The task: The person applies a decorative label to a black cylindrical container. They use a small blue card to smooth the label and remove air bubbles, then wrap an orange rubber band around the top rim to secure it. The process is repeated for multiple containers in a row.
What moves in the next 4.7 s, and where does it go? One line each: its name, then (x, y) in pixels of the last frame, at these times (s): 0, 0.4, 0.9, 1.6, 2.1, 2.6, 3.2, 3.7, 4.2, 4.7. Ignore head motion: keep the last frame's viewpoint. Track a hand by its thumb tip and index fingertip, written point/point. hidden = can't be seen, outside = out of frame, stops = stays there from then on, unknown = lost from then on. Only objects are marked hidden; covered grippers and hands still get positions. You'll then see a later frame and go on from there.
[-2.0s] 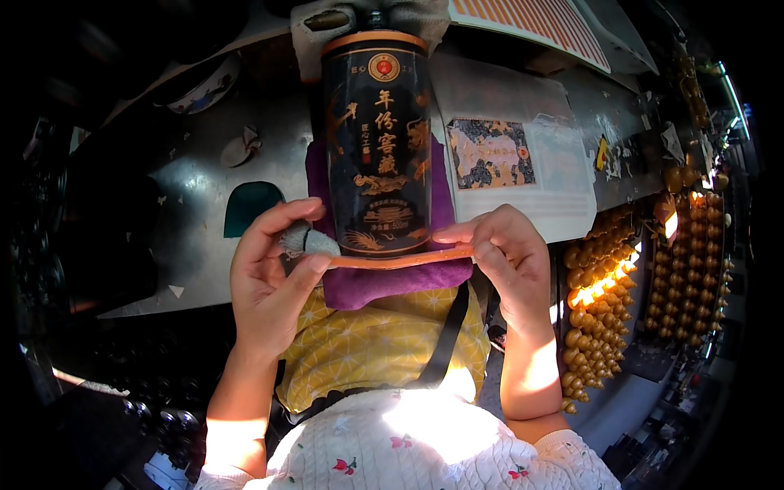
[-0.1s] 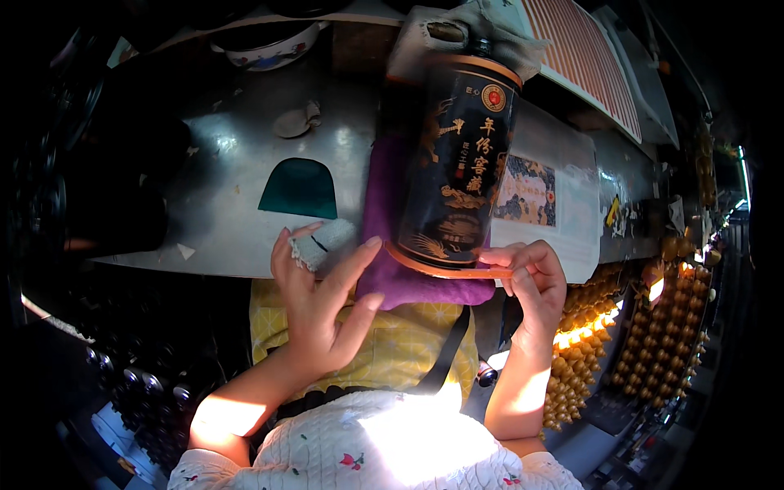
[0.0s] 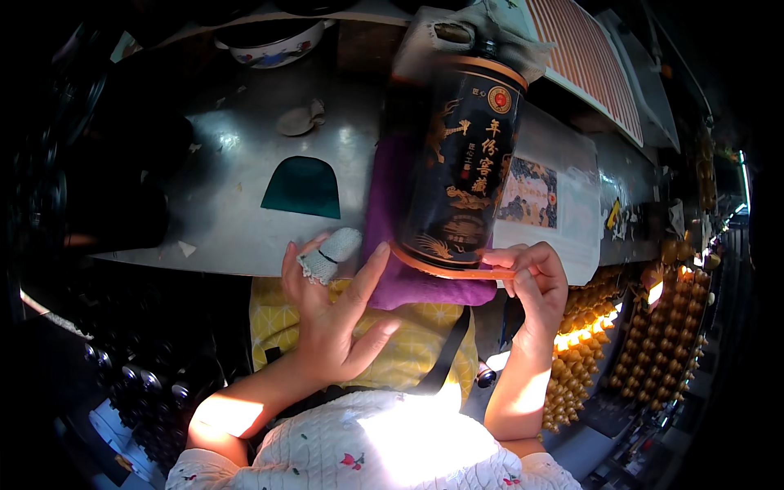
blue scraper card: hidden hidden hidden (509, 331) (508, 275) (517, 326) (525, 336) (539, 335) (524, 329) (525, 328)
left hand: (397, 318)/(384, 255) (408, 320)/(387, 244) (418, 334)/(388, 250) (434, 333)/(450, 285) (446, 258)/(472, 200) (408, 257)/(382, 171) (397, 318)/(366, 240) (401, 314)/(376, 239) (402, 327)/(370, 250) (411, 332)/(386, 260)
right hand: (515, 270)/(516, 271) (516, 269)/(516, 271) (515, 265)/(513, 270) (504, 272)/(501, 271) (476, 262)/(492, 260) (502, 274)/(505, 277) (522, 278)/(518, 287) (551, 268)/(534, 281) (538, 265)/(522, 280) (545, 267)/(524, 281)

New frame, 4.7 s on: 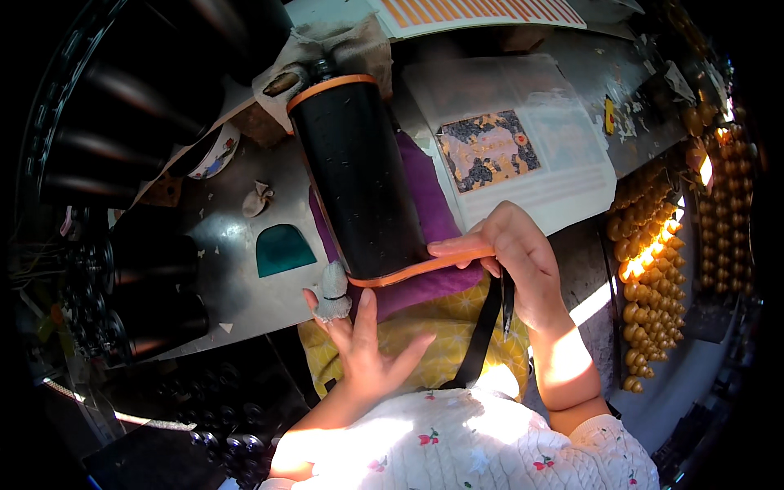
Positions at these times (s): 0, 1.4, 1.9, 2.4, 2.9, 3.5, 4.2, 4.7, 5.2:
black bottle with gold label and orange rim: (358, 179) (346, 184) (338, 188) (346, 181) (339, 181) (339, 181) (339, 184) (337, 181) (328, 190)
orange trim strip: (410, 271) (390, 280) (380, 288) (387, 282) (384, 281) (382, 282) (385, 280) (375, 281) (374, 287)
blue scraper card: (507, 301) (477, 293) hidden hidden hidden hidden (511, 289) (435, 258) (441, 253)
left hand: (425, 333)/(354, 284) (384, 280)/(312, 220) (395, 327)/(323, 284) (432, 323)/(435, 281) (382, 288)/(343, 251) (377, 288)/(339, 252) (375, 284)/(324, 247) (387, 269)/(315, 206) (383, 284)/(297, 219)
right hand: (501, 229)/(493, 250) (440, 257)/(443, 252) (437, 286)/(429, 253) (452, 278)/(435, 242) (419, 306)/(397, 291) (409, 308)/(388, 291) (536, 222)/(513, 209) (428, 266)/(443, 229) (432, 260)/(449, 227)

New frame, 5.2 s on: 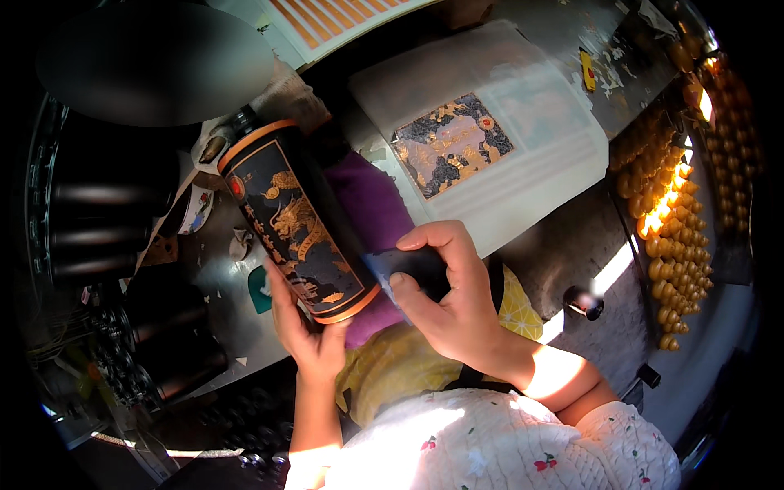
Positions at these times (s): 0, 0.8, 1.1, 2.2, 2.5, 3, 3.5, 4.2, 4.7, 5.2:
black bottle with gold label and orange rim: (300, 220) (298, 216) (301, 219) (339, 270) (594, 305) (574, 254) stops
blue scraper card: (407, 271) (412, 266) (424, 248) hidden hidden hidden hidden hidden hidden hidden
black cylindrical bottle: hidden hidden hidden hidden hidden hidden (121, 186) (104, 238) (335, 216) (331, 213)
left hand: (359, 307)/(270, 259) (359, 299)/(265, 258) (301, 306)/(247, 226) (347, 366)/(245, 202) (284, 309)/(204, 248) (264, 281)/(213, 249) (215, 268)/(154, 265) (108, 229)/(34, 330) (400, 312)/(276, 200) (399, 292)/(294, 237)
right hand: (401, 278)/(409, 244) (402, 273)/(410, 242) (416, 254)/(424, 217) (318, 291)/(275, 224) (663, 385)/(690, 353) (586, 256)/(593, 256) (610, 253)/(617, 245) (451, 297)/(441, 280) (357, 261)/(357, 151) (364, 241)/(348, 150)

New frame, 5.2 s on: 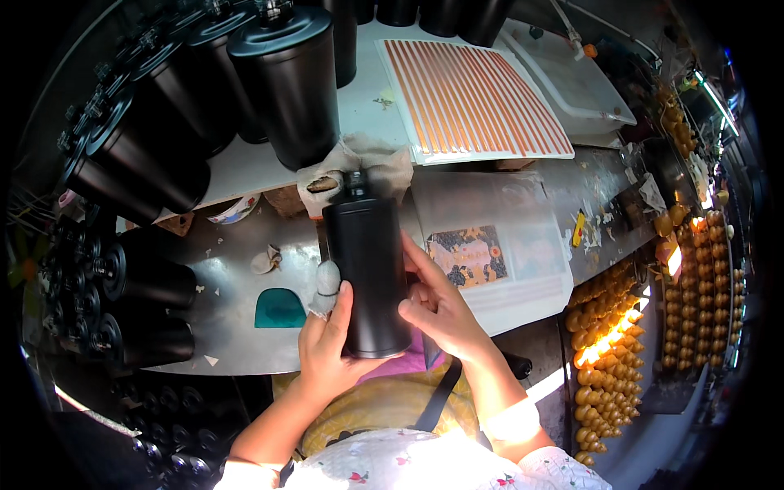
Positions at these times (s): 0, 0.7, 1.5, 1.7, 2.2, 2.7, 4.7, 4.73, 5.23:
blue scraper card: hidden hidden (536, 268) (537, 264) (549, 272) (541, 348) (375, 397) (375, 396) (374, 402)
black cylindrical bottle: (369, 274) (352, 270) (343, 277) (345, 276) (363, 271) (369, 268) stops
black and gold decal label: (467, 256) (467, 256) (499, 241) (500, 241) (518, 243) (485, 333) (385, 359) stops
left hand: (396, 351)/(345, 282) (355, 346)/(318, 291) (346, 345)/(310, 294) (346, 345)/(311, 293) (357, 353)/(327, 296) (428, 349)/(411, 308) (352, 389)/(352, 381) (352, 390)/(351, 382) (350, 396)/(351, 386)
right hand: (396, 306)/(405, 235) (518, 305)/(514, 281) (524, 239)/(539, 234) (522, 232)/(532, 233) (536, 228)/(534, 221) (546, 270)/(538, 256) (378, 414)/(370, 415) (380, 414)/(369, 418) (381, 418)/(364, 424)

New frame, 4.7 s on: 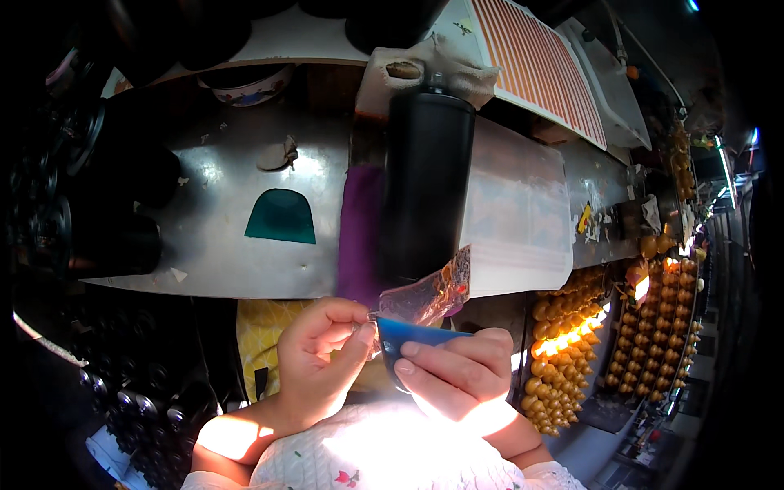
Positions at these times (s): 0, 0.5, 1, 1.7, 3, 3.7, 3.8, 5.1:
blue scraper card: (405, 339) (403, 348) (403, 340) (504, 331) (635, 332) (621, 302) (622, 303) (533, 304)
black and gold decal label: (430, 292) (425, 294) (425, 292) (421, 296) (565, 298) (567, 269) (566, 264) (468, 276)
left hand: (369, 330)/(369, 320) (367, 338)/(369, 324) (368, 339)/(371, 325) (369, 302)/(361, 300) (421, 294)/(442, 221) (439, 291)/(481, 190) (445, 241)/(474, 132) (426, 229)/(419, 225)
right hand: (403, 364)/(403, 368) (400, 369)/(397, 376) (399, 357)/(396, 364) (504, 288)/(490, 281) (598, 323)/(616, 323) (586, 286)/(600, 275) (587, 286)/(601, 275) (514, 234)/(521, 225)

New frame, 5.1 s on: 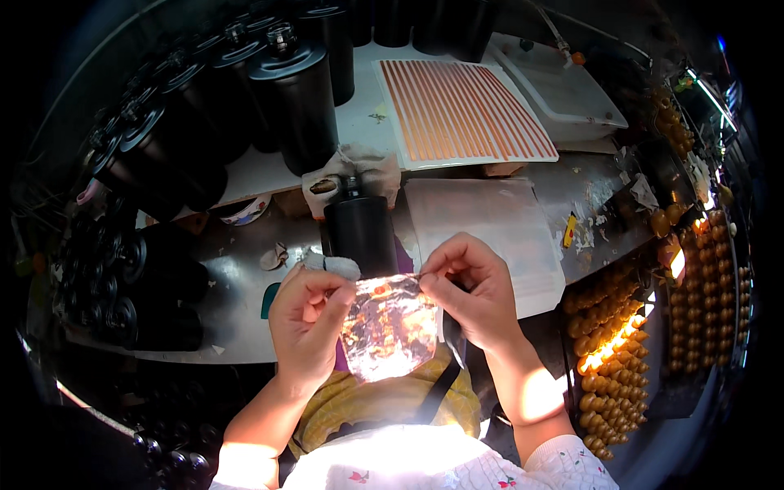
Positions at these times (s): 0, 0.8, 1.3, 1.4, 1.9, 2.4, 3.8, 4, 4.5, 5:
blue scraper card: (454, 337) (416, 277) (435, 341) (437, 338) (445, 346) (417, 280) (436, 349) (435, 341) (417, 310) (435, 344)
black and gold decal label: (388, 325) (363, 269) stops
left hand: (350, 298)/(346, 296) (314, 228)/(321, 234) (345, 309)/(322, 276) (345, 309)/(322, 277) (346, 315)/(323, 280) (327, 235)/(317, 225) (340, 324)/(320, 295) stops
right hand: (420, 286)/(428, 277) (391, 211)/(394, 213) (400, 302)/(408, 298) (401, 299)/(409, 296) (403, 312)/(413, 308) (385, 230)/(392, 225) (401, 308)/(408, 306) (402, 292)/(405, 287) (397, 255)/(398, 244) (399, 292)/(404, 292)

